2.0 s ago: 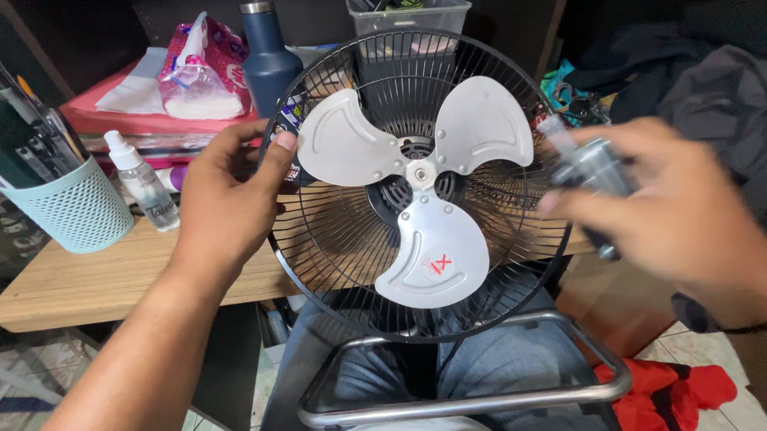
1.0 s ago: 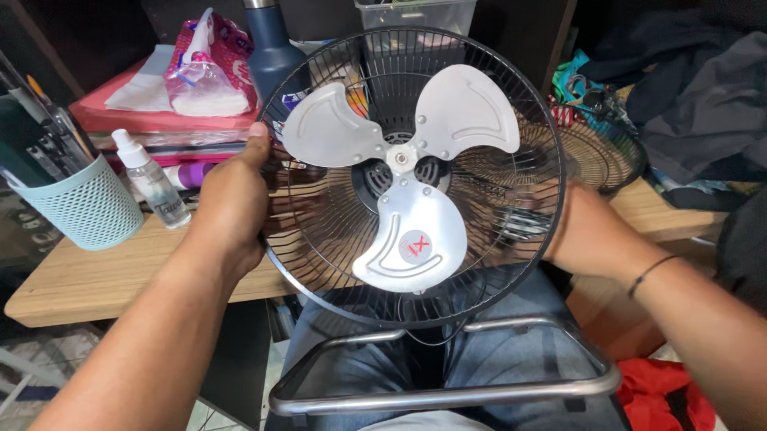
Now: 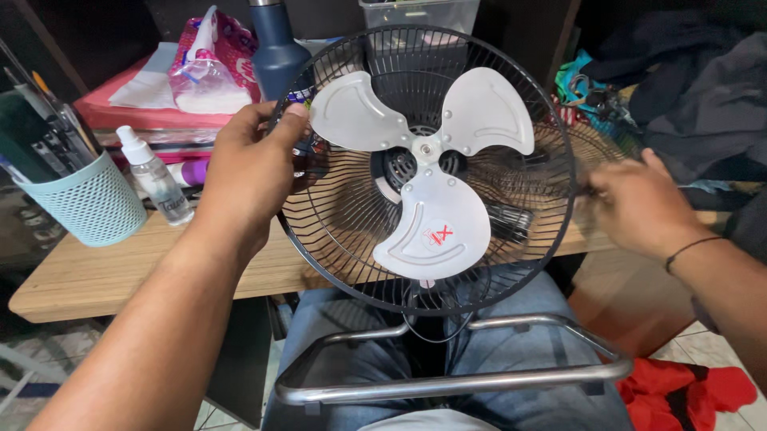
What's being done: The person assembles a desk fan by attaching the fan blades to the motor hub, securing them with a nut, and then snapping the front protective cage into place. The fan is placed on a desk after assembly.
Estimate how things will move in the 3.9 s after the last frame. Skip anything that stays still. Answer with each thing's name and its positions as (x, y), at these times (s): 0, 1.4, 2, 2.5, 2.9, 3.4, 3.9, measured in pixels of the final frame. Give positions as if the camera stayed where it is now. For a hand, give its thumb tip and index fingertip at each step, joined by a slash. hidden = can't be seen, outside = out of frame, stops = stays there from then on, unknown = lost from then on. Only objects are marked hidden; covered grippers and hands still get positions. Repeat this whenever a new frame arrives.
black wire front fan cage: (569, 162) (674, 47) (419, 109) (428, 82) (415, 124) (414, 146) (420, 151)
left hand: (297, 109)/(301, 116) outside (201, 36)/(243, 58) (271, 112)/(302, 141) (304, 148)/(269, 208) (315, 179)/(284, 219) (277, 159)/(254, 207)
right hand: (582, 206)/(585, 190) outside outside/(554, 8) (606, 28)/(574, 49) (553, 47)/(530, 60) (540, 77)/(517, 83) (537, 83)/(516, 93)

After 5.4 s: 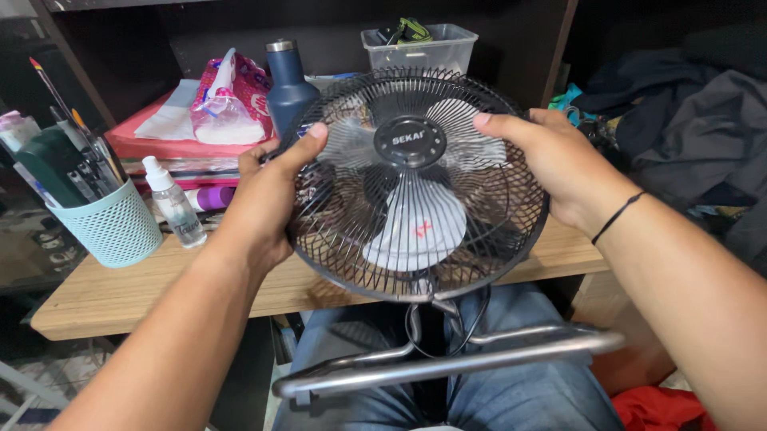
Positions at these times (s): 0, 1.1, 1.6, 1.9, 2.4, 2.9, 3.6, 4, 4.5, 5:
desk fan with silver blades and metal stand: (416, 192) (393, 212) (377, 226) (386, 220) (423, 217) (428, 206) (428, 202) (424, 214) (415, 225) (408, 226)
black wire front fan cage: (411, 162) (361, 194) (323, 225) (328, 223) (354, 225) (361, 224) (362, 218) (360, 229) (352, 235) (348, 236)
left hand: (319, 128)/(287, 138) (286, 181)/(289, 180) (273, 206)/(274, 175) (276, 212)/(282, 183) (349, 177)/(349, 70) (366, 190)/(357, 69) (448, 162)/(438, 60) (452, 101)/(409, 70) (446, 104)/(404, 75) (457, 109)/(407, 74)
right hand: (486, 121)/(486, 129) (424, 157)/(523, 82) (518, 123)/(486, 122) (499, 110)/(447, 125) (512, 120)/(439, 120) (512, 119)/(437, 122) (518, 113)/(453, 124) (514, 114)/(452, 124) (492, 117)/(450, 133) (483, 110)/(442, 149)

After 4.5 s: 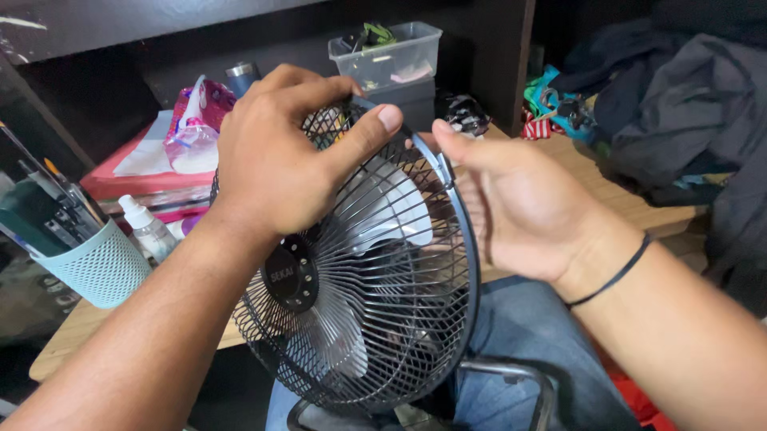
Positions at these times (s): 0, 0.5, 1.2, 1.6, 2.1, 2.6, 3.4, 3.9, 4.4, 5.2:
desk fan with silver blades and metal stand: (363, 261) (360, 263) (389, 240) (414, 221) (439, 248) (464, 272) (464, 293) (461, 301) (467, 288) (456, 268)
black wire front fan cage: (309, 271) (306, 272) (358, 233) (419, 199) (497, 227) (524, 264) (519, 275) (512, 283) (518, 277) (514, 260)
left hand: (389, 122)/(347, 94) (401, 126)/(349, 93) (331, 81)/(319, 59) (307, 213)/(306, 190) (363, 257)/(354, 167) (367, 153)/(432, 166) (435, 249)/(442, 173) (392, 202)/(451, 194) (401, 218)/(433, 173) (322, 97)/(363, 161)
right hand: (442, 129)/(401, 150) (432, 122)/(395, 168) (445, 138)/(423, 145) (540, 119)/(493, 142) (555, 144)/(513, 160) (451, 97)/(436, 67) (439, 159)/(440, 130) (454, 131)/(445, 132) (459, 113)/(440, 125) (524, 91)/(495, 122)

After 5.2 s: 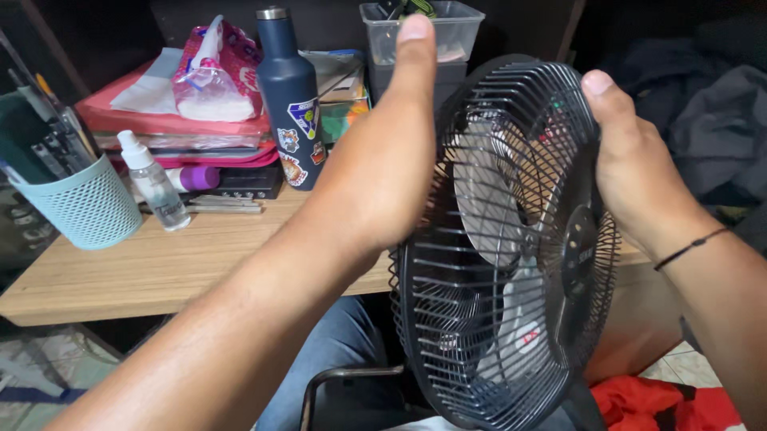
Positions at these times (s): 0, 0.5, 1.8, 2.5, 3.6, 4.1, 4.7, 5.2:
desk fan with silver blades and metal stand: (497, 251) (484, 243) (437, 162) (438, 148) (436, 149) (443, 155) (417, 164) (422, 166)
black wire front fan cage: (561, 251) (541, 244) (437, 116) (432, 97) (427, 98) (435, 110) (403, 119) (413, 120)
left hand: (413, 42)/(416, 127) (426, 93)/(432, 137) (373, 67)/(301, 5) (407, 224)/(443, 96) (416, 216)/(435, 98) (482, 232)/(463, 101) (464, 79)/(430, 108) (475, 69)/(443, 90)
right hand: (604, 80)/(554, 111) (604, 109)/(557, 129) (536, 91)/(517, 119) (505, 272)/(522, 225) (463, 201)/(552, 99) (570, 135)/(529, 142) (599, 141)/(533, 146) (623, 136)/(546, 129)

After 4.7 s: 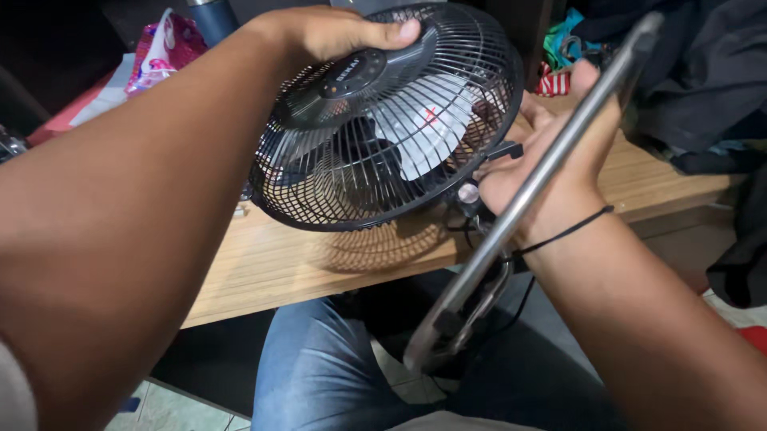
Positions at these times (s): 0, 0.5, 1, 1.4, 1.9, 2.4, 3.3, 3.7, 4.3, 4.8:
desk fan with silver blades and metal stand: (383, 138) (390, 139) (393, 134) (398, 146) (405, 159) (413, 140) (354, 152) (375, 121) (438, 38) (442, 5)
black wire front fan cage: (360, 90) (370, 89) (371, 88) (373, 94) (388, 110) (406, 89) (351, 103) (387, 58) (450, 13) (451, 18)
left hand: (414, 32)/(394, 72) (426, 19)/(405, 50) (438, 16)/(428, 48) (446, 27)/(429, 47) (453, 56)/(411, 20) (318, 91)/(331, 99) (248, 95)/(271, 98) (259, 71)/(273, 52) (338, 37)/outside (347, 59)/outside
right hand: (581, 79)/(510, 98) (607, 70)/(522, 76) (594, 66)/(520, 88) (551, 154)/(521, 145) (496, 36)/(479, 94) (517, 37)/(484, 70) (505, 207)/(505, 228) (547, 68)/(505, 107) (557, 91)/(576, 35) (581, 18)/outside

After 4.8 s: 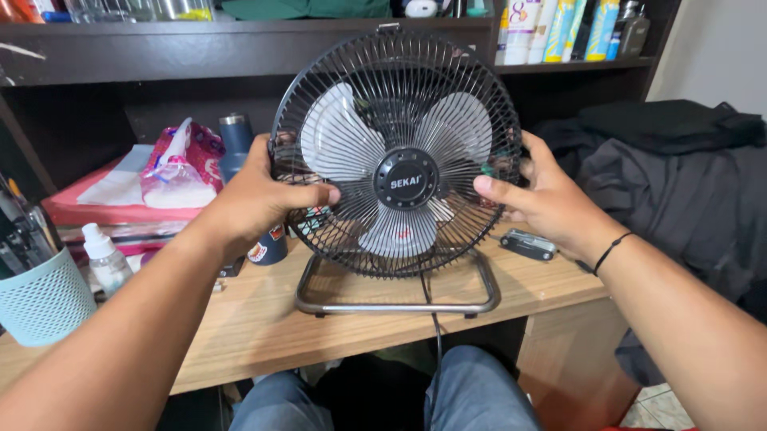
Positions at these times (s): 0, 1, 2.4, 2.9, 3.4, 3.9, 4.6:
desk fan with silver blades and metal stand: (399, 168) (401, 182) (444, 192) (454, 194) (494, 188) (509, 203) (479, 211)
black wire front fan cage: (405, 176) (399, 208) (437, 212) (444, 214) (475, 197) (487, 207) (459, 216)
folding multi-tool: (527, 244) hidden (543, 259) (576, 250) (601, 246) (633, 242) (383, 387)
left hand: (333, 196)/(300, 145) (346, 211)/(308, 163) (381, 218)/(343, 172) (390, 216)/(361, 177) (429, 195)/(405, 154) (432, 208)/(394, 172) (343, 373)/(350, 365)
right hand: (485, 185)/(506, 138) (458, 228)/(505, 154) (561, 242)/(563, 232) (588, 231)/(579, 255) (601, 208)/(576, 200) (662, 255)/(640, 263) (402, 346)/(383, 402)

